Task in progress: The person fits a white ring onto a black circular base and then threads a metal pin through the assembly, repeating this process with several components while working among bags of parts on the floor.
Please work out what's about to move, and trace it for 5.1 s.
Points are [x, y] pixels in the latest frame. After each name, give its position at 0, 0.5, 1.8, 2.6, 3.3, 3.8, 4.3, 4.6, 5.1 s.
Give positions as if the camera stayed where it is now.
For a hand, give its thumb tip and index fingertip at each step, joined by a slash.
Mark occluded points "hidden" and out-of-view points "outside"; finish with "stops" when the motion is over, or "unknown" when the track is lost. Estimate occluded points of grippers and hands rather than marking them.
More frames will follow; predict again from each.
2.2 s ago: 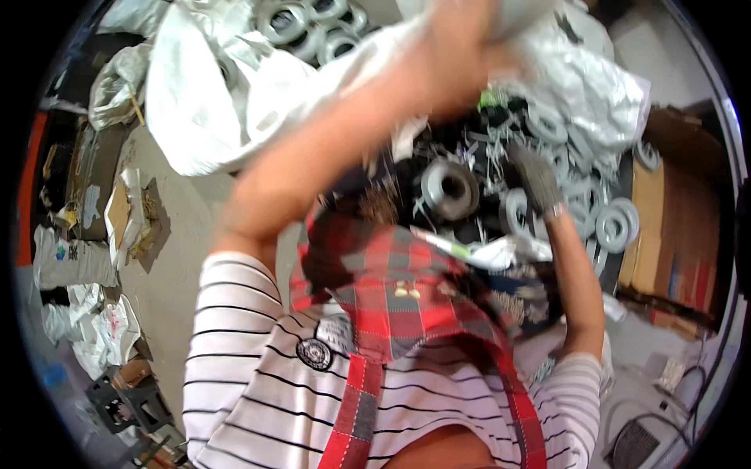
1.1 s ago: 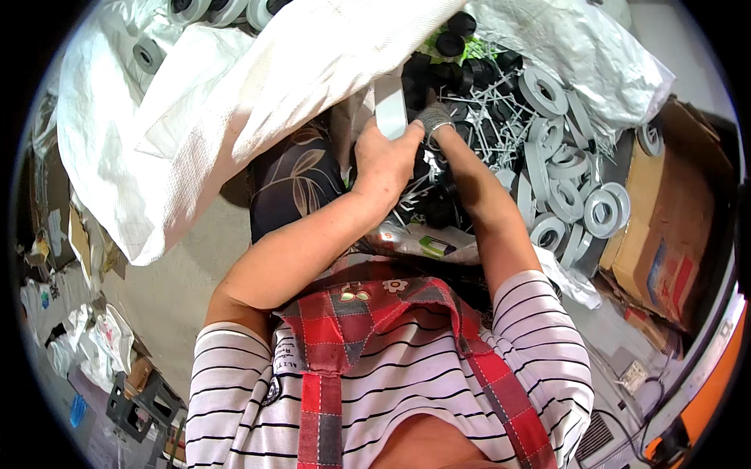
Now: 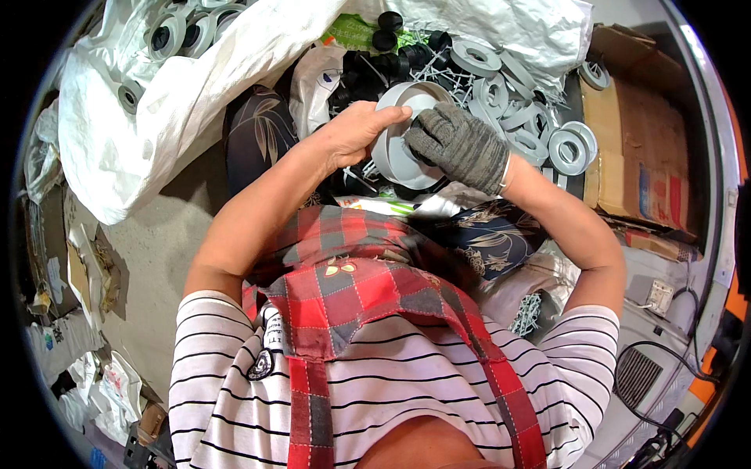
light grey plastic ring: [413, 135] [403, 135] [394, 109] hidden hidden hidden hidden hidden hidden
black round cap: [425, 141] [422, 134] [413, 112] hidden hidden hidden hidden hidden hidden
light grey plastic ring: hidden hidden hidden [489, 160] [378, 38] [358, 26] [362, 38] [375, 38] [407, 106]
light grey plastic ring: [474, 56] [474, 56] [474, 56] [474, 56] [478, 61] [399, 160] stops
left hand: [409, 112]/[414, 120] [409, 107]/[420, 113] [401, 122]/[406, 107] [417, 9]/outside [393, 48]/[373, 58] [377, 28]/[371, 39] [381, 43]/[371, 55] [390, 50]/[374, 54] [407, 85]/[418, 94]
right hand: [433, 163]/[413, 139] [425, 152]/[412, 95] [417, 110]/[409, 123] [465, 128]/[483, 113] [455, 73]/[473, 61] [425, 87]/[425, 79] [407, 63]/[424, 64] [429, 115]/[433, 114] [428, 132]/[433, 77]

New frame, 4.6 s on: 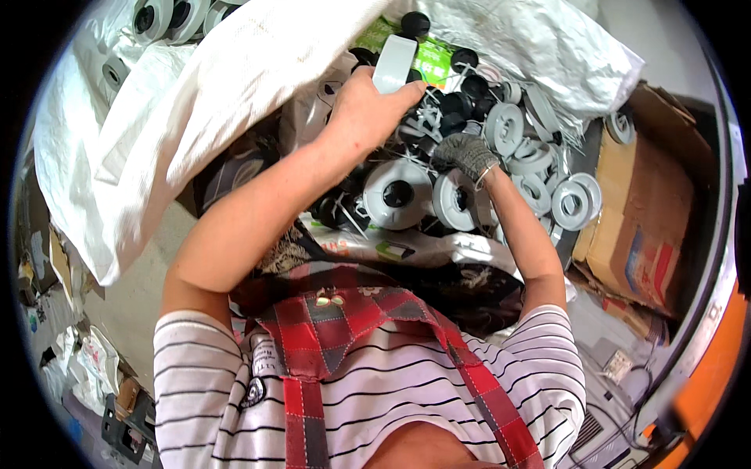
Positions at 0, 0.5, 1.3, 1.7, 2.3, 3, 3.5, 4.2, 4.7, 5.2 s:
light grey plastic ring: [395, 66] [418, 184] [399, 194] hidden hidden hidden hidden hidden hidden hidden
black round cap: hidden [443, 176] [432, 191] hidden hidden hidden hidden hidden hidden hidden
light grey plastic ring: [398, 193] [398, 193] [398, 193] [398, 193] [411, 129] [409, 154] [414, 174] hidden hidden hidden
black round cap: hidden hidden hidden hidden hidden [435, 180] [442, 211] hidden hidden hidden
light grey plastic ring: hidden hidden hidden hidden hidden hidden hidden [473, 169] [355, 129] [404, 154]
left hand: [411, 88]/[390, 83] [425, 166]/[434, 167] [412, 211]/[416, 191] unknown
right hand: [437, 150]/[441, 146] [434, 206]/[456, 142] [412, 210]/[434, 165] [407, 179]/[428, 152] [443, 127]/[438, 96] [431, 207]/[432, 153] [434, 232]/[450, 175] [454, 191]/[478, 155] [410, 128]/[399, 101] [415, 184]/[429, 124]

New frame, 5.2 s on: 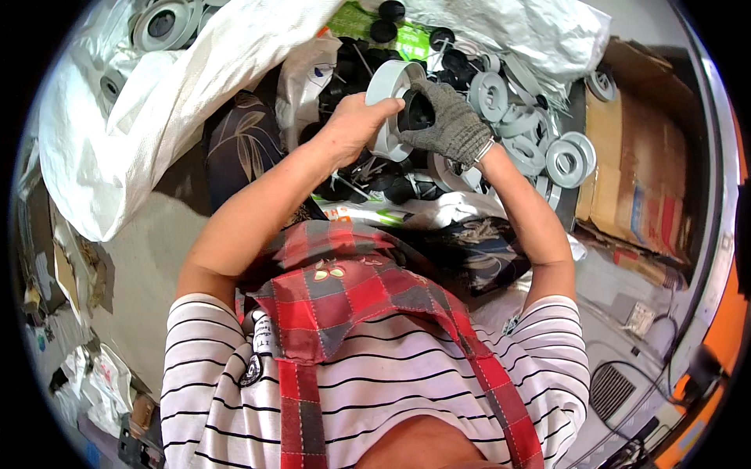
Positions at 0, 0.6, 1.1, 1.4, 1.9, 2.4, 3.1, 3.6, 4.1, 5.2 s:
light grey plastic ring: [394, 109] [410, 125] hidden hidden hidden hidden hidden hidden hidden hidden
black round cap: [415, 110] [432, 132] hidden hidden hidden hidden hidden hidden hidden hidden
light grey plastic ring: [488, 96] [488, 96] [495, 96] [487, 99] [423, 130] [371, 49] [423, 146] [426, 119] [421, 139] hidden
black round cap: hidden hidden hidden hidden hidden [402, 76] [444, 152] [443, 123] [441, 139] hidden
left hand: [399, 100]/[402, 105] [420, 128]/[422, 121] unknown
right hand: [408, 139]/[415, 85] [419, 153]/[432, 132] [471, 94]/[494, 91] [463, 98]/[493, 95] [441, 133]/[425, 111] [396, 92]/[411, 62] [443, 174]/[434, 124] [447, 132]/[444, 125] [418, 168]/[445, 111] [437, 168]/[462, 144]

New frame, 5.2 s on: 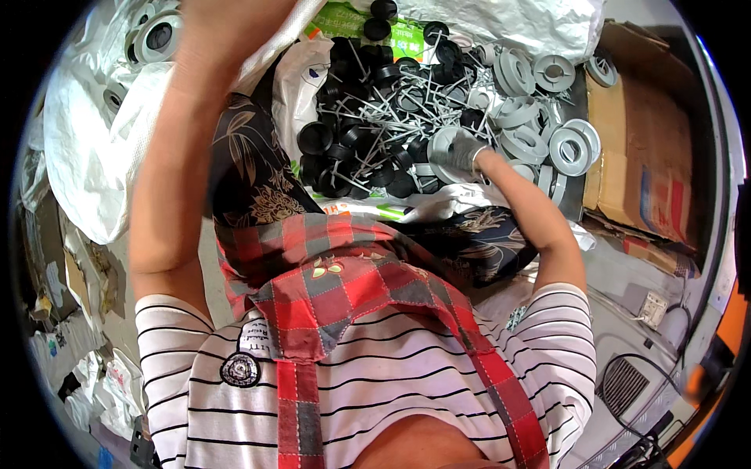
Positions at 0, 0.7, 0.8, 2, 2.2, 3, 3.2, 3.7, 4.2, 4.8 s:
light grey plastic ring: [452, 155] [398, 87] [386, 85] [412, 119] [414, 124] hidden hidden hidden hidden hidden
light grey plastic ring: [516, 113] [516, 113] [516, 113] [516, 113] [516, 113] [510, 106] [511, 117] [381, 113] [385, 109] [410, 127]
light grey round cap: hidden hidden hidden [479, 105] [479, 105] [479, 105] [479, 105] hidden hidden [426, 128]
right hand: [434, 159]/[459, 134] [472, 122]/[475, 112] [470, 121]/[470, 113] [422, 158]/[430, 133] [422, 149]/[431, 117] [493, 115]/[500, 105] [502, 135]/[504, 127] [455, 103]/[461, 97] [470, 132]/[477, 121] [424, 155]/[426, 91]

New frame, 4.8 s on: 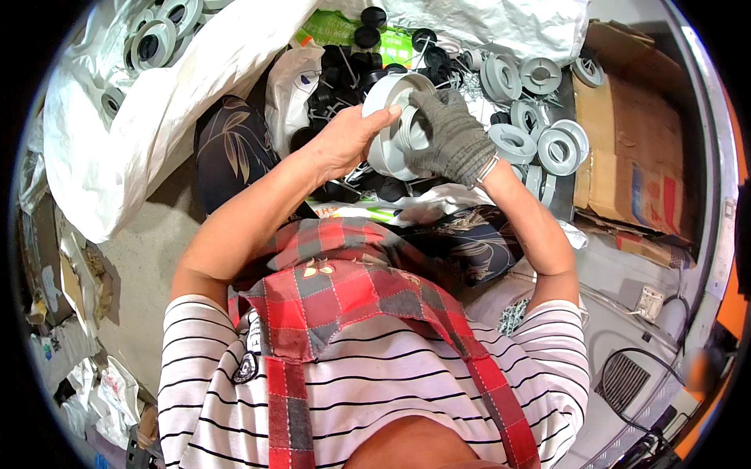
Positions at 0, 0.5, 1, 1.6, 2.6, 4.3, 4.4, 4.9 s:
light grey plastic ring: [399, 125] [390, 113] hidden hidden hidden hidden hidden hidden
light grey plastic ring: [512, 143] [512, 143] [503, 140] [388, 82] [402, 125] [409, 150] [404, 173] hidden
black round cap: hidden hidden hidden hidden [416, 119] [423, 153] [413, 175] hidden
light grey plastic ring: hidden hidden hidden hidden hidden [509, 157] [509, 157] [504, 142]
right hand: [413, 155]/[415, 93] [404, 158]/[419, 137] [485, 134]/[500, 125] [420, 67]/[421, 72] [406, 147]/[424, 87] [417, 177]/[418, 134] [414, 187]/[405, 145] [487, 140]/[499, 132]

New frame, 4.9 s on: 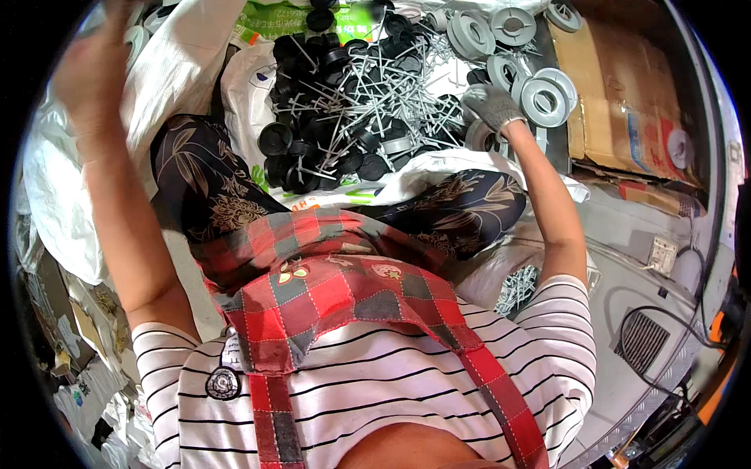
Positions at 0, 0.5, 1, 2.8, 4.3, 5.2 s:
light grey plastic ring: [485, 103] [446, 101] [299, 99] hidden hidden hidden
light grey plastic ring: hidden hidden [433, 88] [443, 93] [352, 129] hidden
left hand: outside [351, 86]/[346, 87] [303, 83]/[305, 87] unknown
right hand: [465, 104]/[477, 93] [437, 131]/[441, 96] [397, 128]/[402, 118] [419, 94]/[439, 81] [370, 149]/[367, 87] [464, 113]/[478, 103]

